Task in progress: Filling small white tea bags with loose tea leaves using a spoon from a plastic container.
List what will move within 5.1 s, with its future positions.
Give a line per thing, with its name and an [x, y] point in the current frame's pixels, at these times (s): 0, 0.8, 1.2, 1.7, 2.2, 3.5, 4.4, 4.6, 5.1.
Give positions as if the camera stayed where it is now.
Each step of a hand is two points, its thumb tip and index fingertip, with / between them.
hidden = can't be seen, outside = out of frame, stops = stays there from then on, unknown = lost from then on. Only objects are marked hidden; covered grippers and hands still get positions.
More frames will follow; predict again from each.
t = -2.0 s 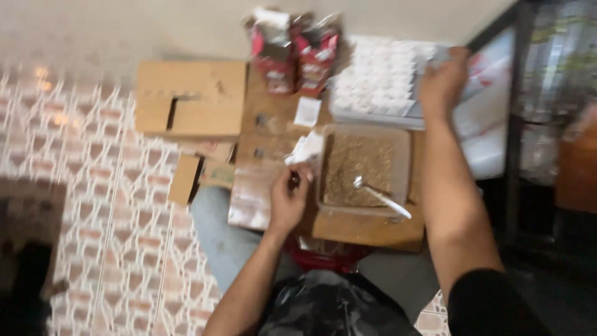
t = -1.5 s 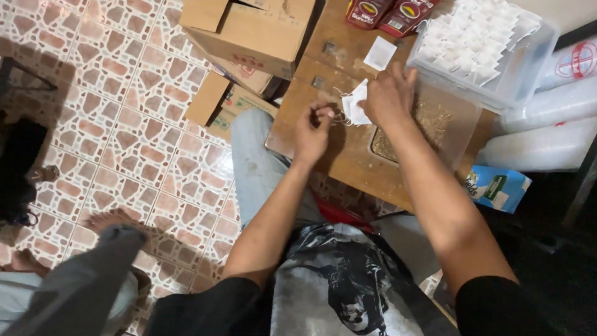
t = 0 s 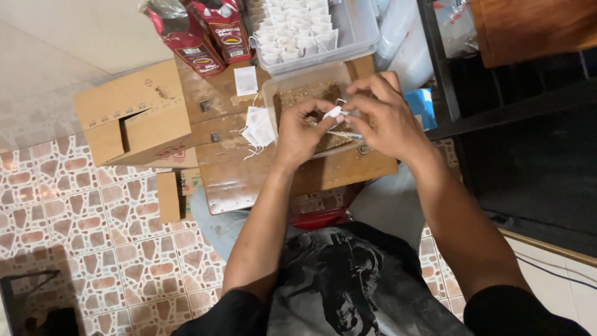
metal spoon: [349, 135] hidden hidden hidden [358, 143] [366, 131] [376, 117] [372, 114] [368, 108]
white drawstring tea bag: [334, 113] [344, 133] [344, 132] [344, 134] [312, 137] [297, 130] [332, 124] stops
left hand: [342, 118]/[338, 107] [356, 141]/[354, 123] [363, 146]/[359, 123] [351, 145]/[350, 123] [332, 125]/[316, 130] [312, 120]/[297, 127] [329, 129]/[330, 119] stops
right hand: [349, 115]/[346, 110] [345, 138]/[347, 137] [351, 128]/[350, 136] [343, 144]/[346, 142] [373, 146]/[387, 139] [389, 126]/[379, 126] [397, 106]/[386, 109] [388, 100]/[378, 105] [381, 87]/[372, 104]

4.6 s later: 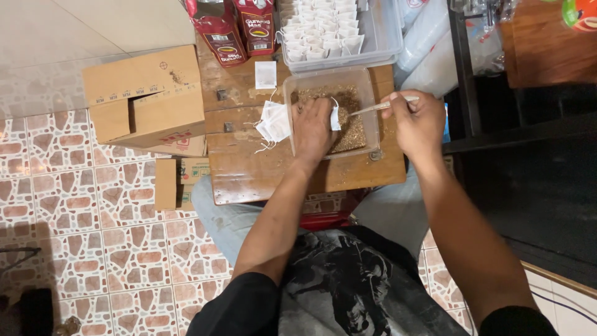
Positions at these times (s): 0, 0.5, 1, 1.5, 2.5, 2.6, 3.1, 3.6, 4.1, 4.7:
metal spoon: [375, 108] [372, 103] [376, 99] [357, 137] [379, 110] [378, 110] [376, 109] [375, 111] [374, 110] [352, 138]
white drawstring tea bag: [334, 117] [332, 116] [330, 116] [312, 116] [334, 117] [335, 117] [337, 120] [337, 124] [335, 122] [311, 116]
left hand: [330, 125]/[333, 112] [328, 124]/[329, 112] [329, 121]/[327, 113] [317, 109]/[309, 110] [330, 127]/[332, 111] [331, 129]/[333, 112] [334, 127]/[336, 113] [336, 128]/[337, 117] [336, 125]/[333, 115] [319, 109]/[307, 112]
right hand: [395, 95]/[384, 99] [391, 81]/[381, 98] [402, 84]/[390, 94] [365, 136]/[360, 139] [404, 98]/[393, 101] [402, 97]/[391, 101] [397, 94]/[386, 101] [392, 96]/[382, 105] [398, 97]/[386, 101] [366, 134]/[359, 137]

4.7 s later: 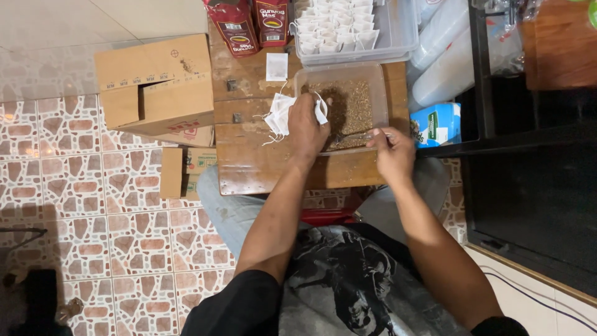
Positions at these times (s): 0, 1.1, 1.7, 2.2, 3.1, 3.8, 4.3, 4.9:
metal spoon: [362, 135] [392, 106] [387, 106] [383, 109] [388, 108] [382, 140] [385, 136] [380, 133]
white drawstring tea bag: [321, 111] [342, 111] [349, 118] [349, 120] [345, 119] [332, 115] [329, 111] [323, 112]
left hand: [329, 104]/[318, 107] [340, 117]/[340, 108] [346, 123]/[348, 111] [346, 123]/[346, 113] [343, 119]/[345, 111] [346, 107]/[331, 107] [345, 101]/[330, 104] [338, 104]/[324, 105]
right hand: [376, 132]/[369, 134] [421, 94]/[410, 98] [408, 92]/[397, 97] [405, 94]/[394, 101] [418, 97]/[403, 101] [398, 134]/[392, 138] [410, 129]/[400, 131] [405, 127]/[393, 129]

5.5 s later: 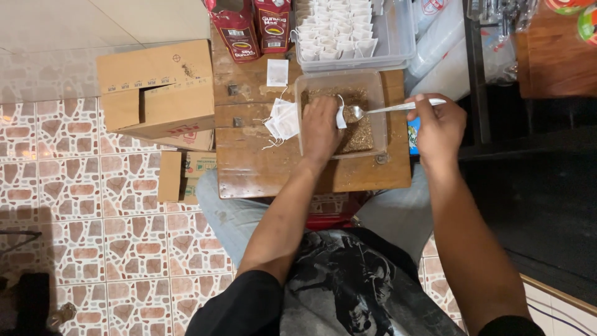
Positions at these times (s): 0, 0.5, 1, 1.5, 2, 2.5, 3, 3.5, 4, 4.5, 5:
metal spoon: [391, 108] [383, 110] [384, 111] [384, 110] [378, 119] [372, 126] [392, 111] [387, 114] [391, 113] [395, 112] [371, 134]
white drawstring tea bag: [340, 117] [343, 121] [342, 120] [332, 117] [313, 119] [313, 117] [342, 120] [343, 124] [343, 122] [340, 121] [321, 120]
left hand: [343, 112]/[339, 110] [344, 119]/[343, 113] [340, 123]/[340, 113] [334, 114]/[332, 109] [323, 108]/[312, 112] [325, 106]/[312, 111] [344, 114]/[342, 111] [346, 120]/[345, 118] [346, 119]/[344, 117] [342, 118]/[340, 115] [331, 109]/[321, 114]
right hand: [418, 95]/[407, 100] [404, 97]/[395, 102] [410, 100]/[398, 104] [414, 101]/[401, 105] [402, 115]/[394, 117] [394, 122]/[387, 124] [421, 100]/[413, 105] [415, 102]/[405, 107] [420, 104]/[409, 108] [427, 105]/[417, 107] [391, 130]/[385, 133]

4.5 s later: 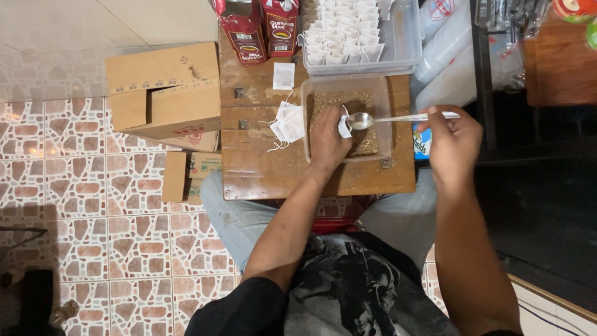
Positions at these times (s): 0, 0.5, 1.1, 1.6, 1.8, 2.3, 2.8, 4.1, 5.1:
metal spoon: [400, 119] [375, 139] [397, 128] [387, 122] [388, 122] [402, 116] [372, 149] stops
white drawstring tea bag: [344, 126] [326, 124] [332, 127] [343, 130] [345, 131] [340, 129] [339, 117] [356, 118] [356, 123]
left hand: [347, 123]/[345, 120] [336, 114]/[326, 119] [344, 118]/[332, 123] [346, 127]/[343, 124] [345, 128]/[343, 127] [349, 122]/[339, 126] [365, 121]/[341, 106] [353, 113]/[346, 110] [355, 119]/[353, 118]
right hand: [433, 111]/[422, 113] [395, 136]/[389, 138] [427, 122]/[417, 124] [410, 108]/[403, 115] [413, 108]/[403, 117] [434, 112]/[423, 114] [383, 132]/[393, 119] [364, 111]/[364, 113] [363, 124]/[363, 124]

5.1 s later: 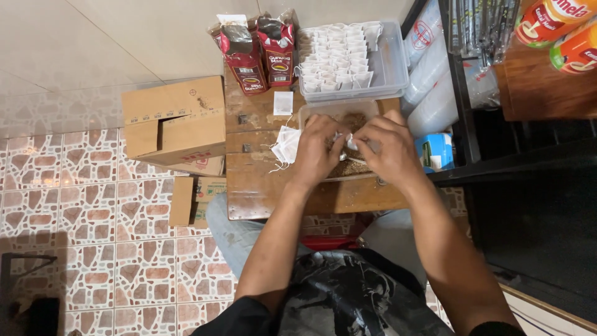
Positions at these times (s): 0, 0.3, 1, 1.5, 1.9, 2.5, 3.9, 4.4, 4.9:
left hand: [348, 137]/[346, 137] [346, 138]/[350, 137] [356, 136]/[352, 133] [360, 143]/[353, 131] [356, 131]/[357, 129] [360, 131]/[358, 129] [355, 125]/[350, 127] [367, 140]/[360, 122] [364, 141]/[359, 130]
right hand: [356, 142]/[356, 142] [362, 137]/[357, 137] [361, 132]/[360, 130] [364, 127]/[360, 126] [368, 126]/[367, 124] [364, 129]/[363, 122] [365, 132]/[365, 130] [368, 125]/[364, 126] [367, 124]/[363, 122]

